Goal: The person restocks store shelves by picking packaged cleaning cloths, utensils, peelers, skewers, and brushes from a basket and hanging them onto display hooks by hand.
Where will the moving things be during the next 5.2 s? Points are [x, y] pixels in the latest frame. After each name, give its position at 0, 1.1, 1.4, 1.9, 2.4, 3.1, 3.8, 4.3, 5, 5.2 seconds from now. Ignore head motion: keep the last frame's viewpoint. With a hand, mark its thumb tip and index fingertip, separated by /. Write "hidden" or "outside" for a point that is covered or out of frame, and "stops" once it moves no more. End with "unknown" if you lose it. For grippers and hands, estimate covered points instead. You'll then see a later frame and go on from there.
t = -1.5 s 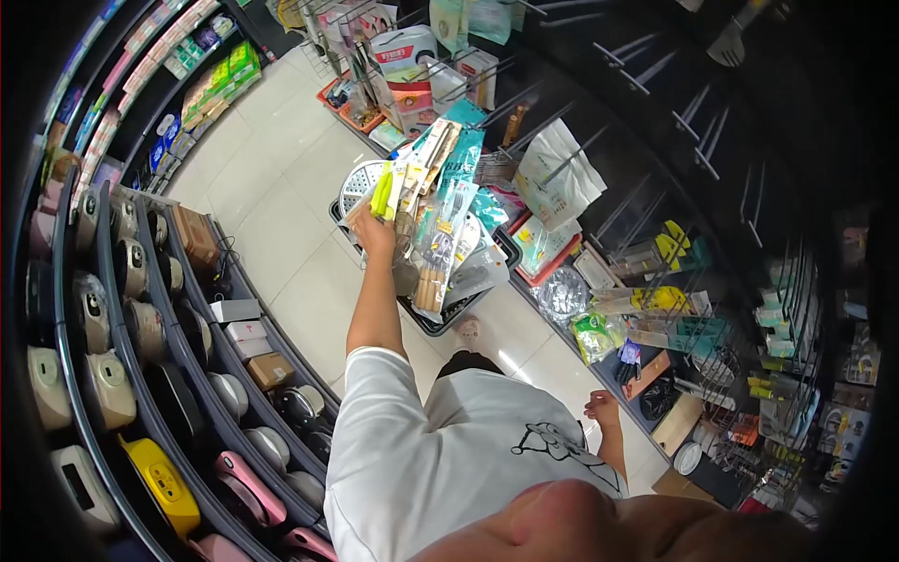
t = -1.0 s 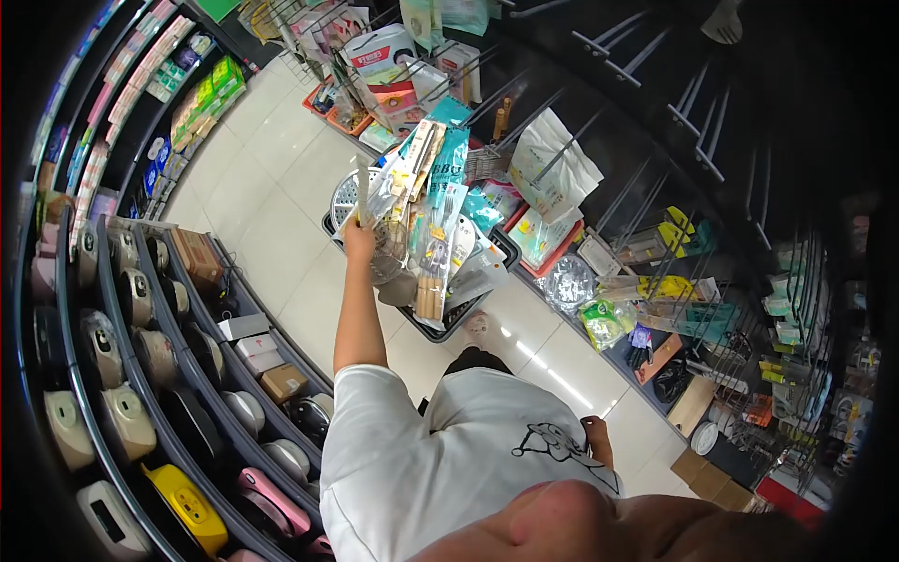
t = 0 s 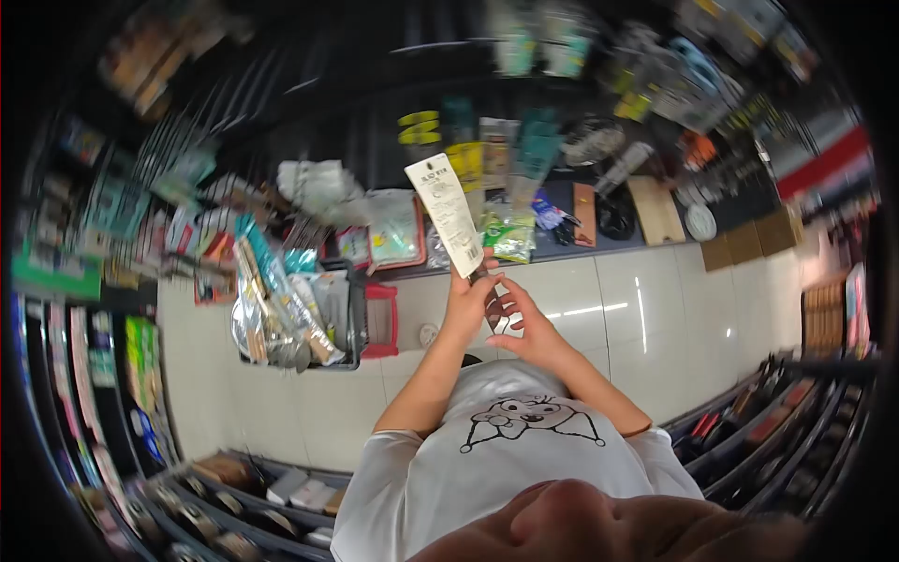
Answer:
green-handled grater on a card: [462, 242] [747, 226] [773, 205] [768, 184] [784, 167] [756, 128] [748, 113] hidden hidden hidden
left hand: [491, 280]/[486, 250] [745, 222]/[744, 221] [774, 203]/[771, 203] [764, 192]/[760, 186] [780, 178]/[776, 171] [722, 203]/[716, 200] [634, 383]/[631, 383] [582, 398]/[579, 398] [489, 393]/[491, 392] [421, 383]/[422, 384]
right hand: [491, 340]/[503, 282] [741, 275]/[727, 272] [765, 247]/[753, 246] [774, 196]/[765, 183] [785, 158]/[777, 155] [756, 123]/[749, 122] [748, 137]/[753, 129] [644, 253]/[644, 254] [488, 239]/[492, 241] [489, 241]/[495, 241]

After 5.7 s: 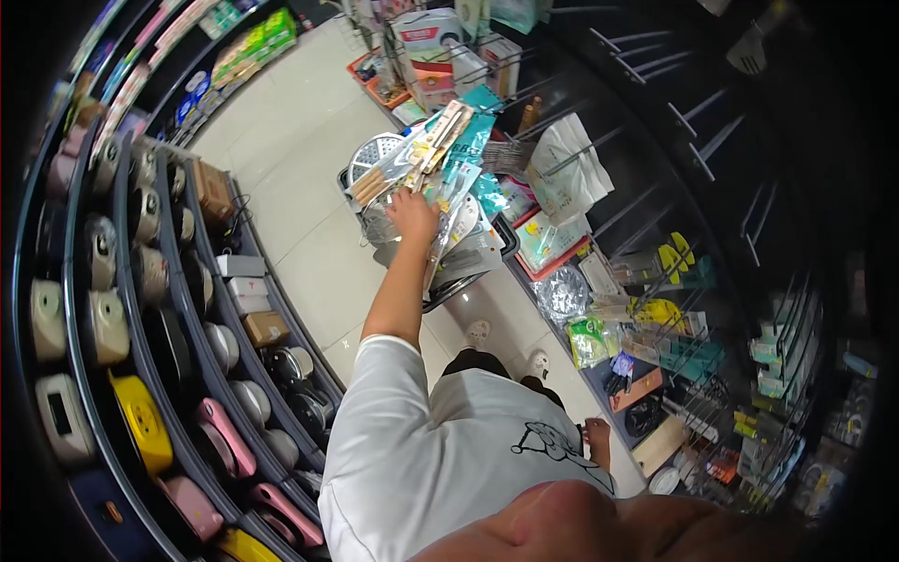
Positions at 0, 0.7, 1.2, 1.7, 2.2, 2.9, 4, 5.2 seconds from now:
small clear pouch with teal label: hidden [487, 212] [684, 460] [745, 478] [752, 452] [754, 465] [763, 417] [763, 417]
wire mesh strainer with card label: hidden hidden hidden hidden hidden hidden [435, 211] [469, 249]
left hand: [434, 202]/[424, 196] [477, 228]/[476, 231] [647, 482]/[669, 471] [628, 482]/[642, 474] [601, 441]/[610, 435] [608, 434]/[615, 429] [450, 273]/[446, 262] [459, 289]/[454, 276]
right hand: [586, 421]/[585, 421] [575, 423]/[575, 423] [655, 456]/[669, 438] [744, 483]/[749, 467] [757, 454]/[758, 439] [760, 468]/[758, 454] [577, 390]/[582, 386] [571, 445]/[577, 439]

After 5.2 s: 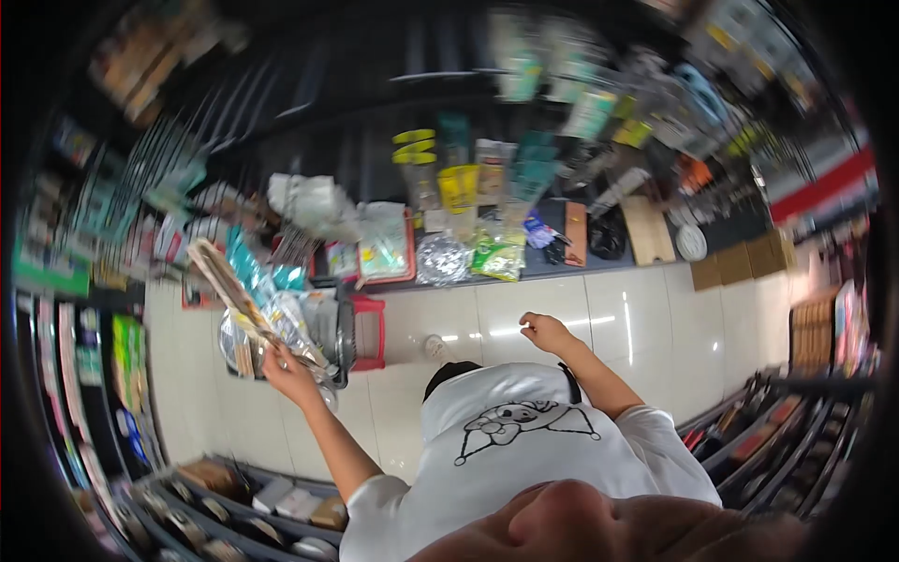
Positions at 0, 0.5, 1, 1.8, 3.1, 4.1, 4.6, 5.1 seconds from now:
wire mesh strainer with card label: [260, 323] [690, 330] [747, 324] [770, 276] [738, 236] [721, 221] [712, 206] hidden
left hand: [282, 348]/[275, 345] [658, 351]/[663, 342] [729, 329]/[734, 323] [701, 253]/[699, 247] [669, 326]/[663, 328] [668, 322]/[661, 323] [676, 376]/[667, 380] [646, 394]/[639, 395]
right hand: [523, 332]/[523, 322] [708, 347]/[700, 330] [756, 329]/[746, 318] [775, 268]/[768, 267] [739, 230]/[734, 234] [721, 222]/[718, 222] [714, 207]/[708, 206] [694, 291]/[693, 292]

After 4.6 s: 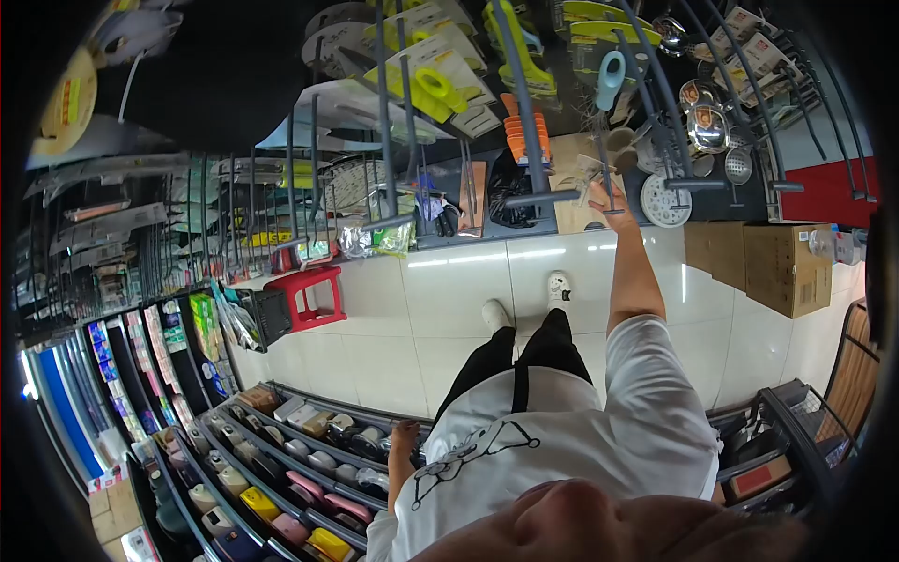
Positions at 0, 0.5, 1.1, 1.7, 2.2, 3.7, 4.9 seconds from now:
fork in pale blue packaging: hidden hidden hidden hidden [221, 336] [231, 337] [196, 331]
left hand: [418, 422]/[416, 419] [399, 419]/[399, 416] [400, 450]/[403, 449] [331, 412]/[334, 412] [234, 346]/[230, 348] [227, 346]/[224, 337] [210, 344]/[208, 337]
right hand: [593, 185]/[594, 178] [573, 306]/[575, 306] [431, 338]/[435, 335] [351, 287]/[355, 288] [362, 303]/[365, 300] [240, 344]/[237, 331] [187, 332]/[182, 316]

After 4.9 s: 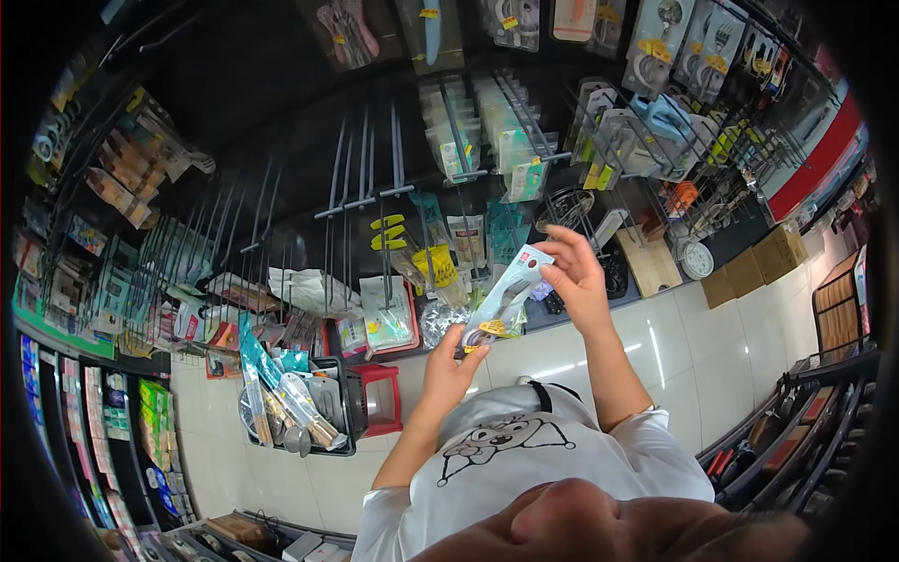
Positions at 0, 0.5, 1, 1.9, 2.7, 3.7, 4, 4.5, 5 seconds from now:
fork in pale blue packaging: [504, 299] [524, 246] outside outside hidden hidden hidden hidden hidden
left hand: [488, 347]/[476, 337] [497, 351]/[487, 329] [468, 372]/[466, 359] [445, 374]/[446, 366] [411, 391]/[412, 385] [359, 407]/[360, 402] [338, 414]/[339, 409] [316, 418]/[316, 414] [310, 408]/[282, 409]
right hand: [540, 271]/[547, 232] [532, 247]/[514, 235] outside outside [245, 446]/[292, 441] [255, 369]/[240, 343] [214, 387]/[199, 363] [187, 395]/[175, 371] [226, 373]/[208, 342]

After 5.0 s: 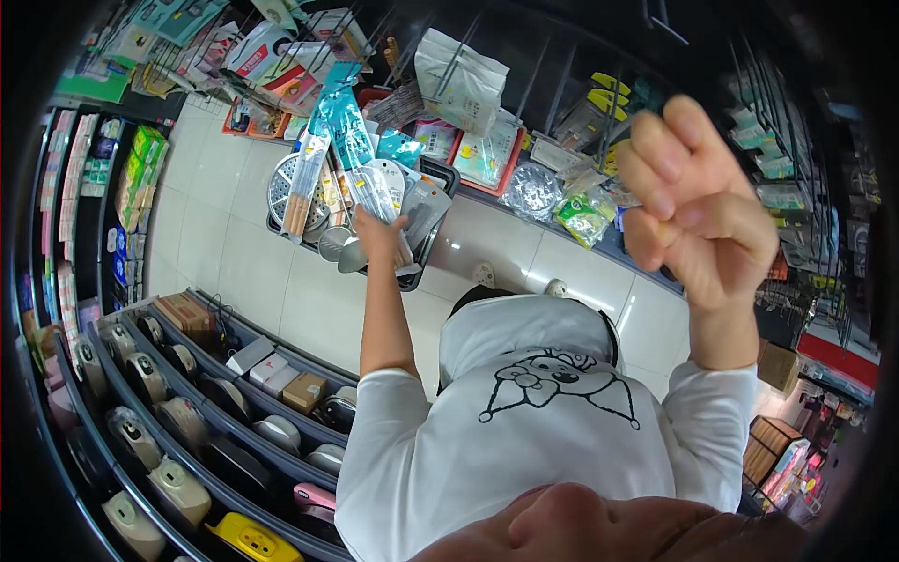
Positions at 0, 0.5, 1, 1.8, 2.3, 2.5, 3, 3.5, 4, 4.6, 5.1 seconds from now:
teal BBQ skewer pack: [365, 183] [364, 174] [569, 271] [772, 344] [801, 376] [775, 353] [743, 345] [727, 304] [733, 286] [735, 236] [719, 241]
left hand: [402, 220]/[358, 206] [395, 223]/[352, 203] [501, 321]/[521, 280] [718, 359]/[741, 333] [717, 364]/[740, 332] [727, 346]/[736, 306] [719, 320]/[717, 310] [662, 342]/[658, 335] [665, 342]/[661, 335] [649, 342]/[645, 335] [597, 319]/[595, 311]
right hand: [693, 227]/[684, 130] [581, 277]/[578, 250] [597, 307]/[595, 278] [747, 360]/[748, 351] [784, 352]/[777, 339] [749, 338]/[741, 332] [709, 324]/[696, 319] [697, 262]/[687, 264] [695, 237]/[684, 241] [683, 216]/[678, 213] [641, 324]/[639, 325]

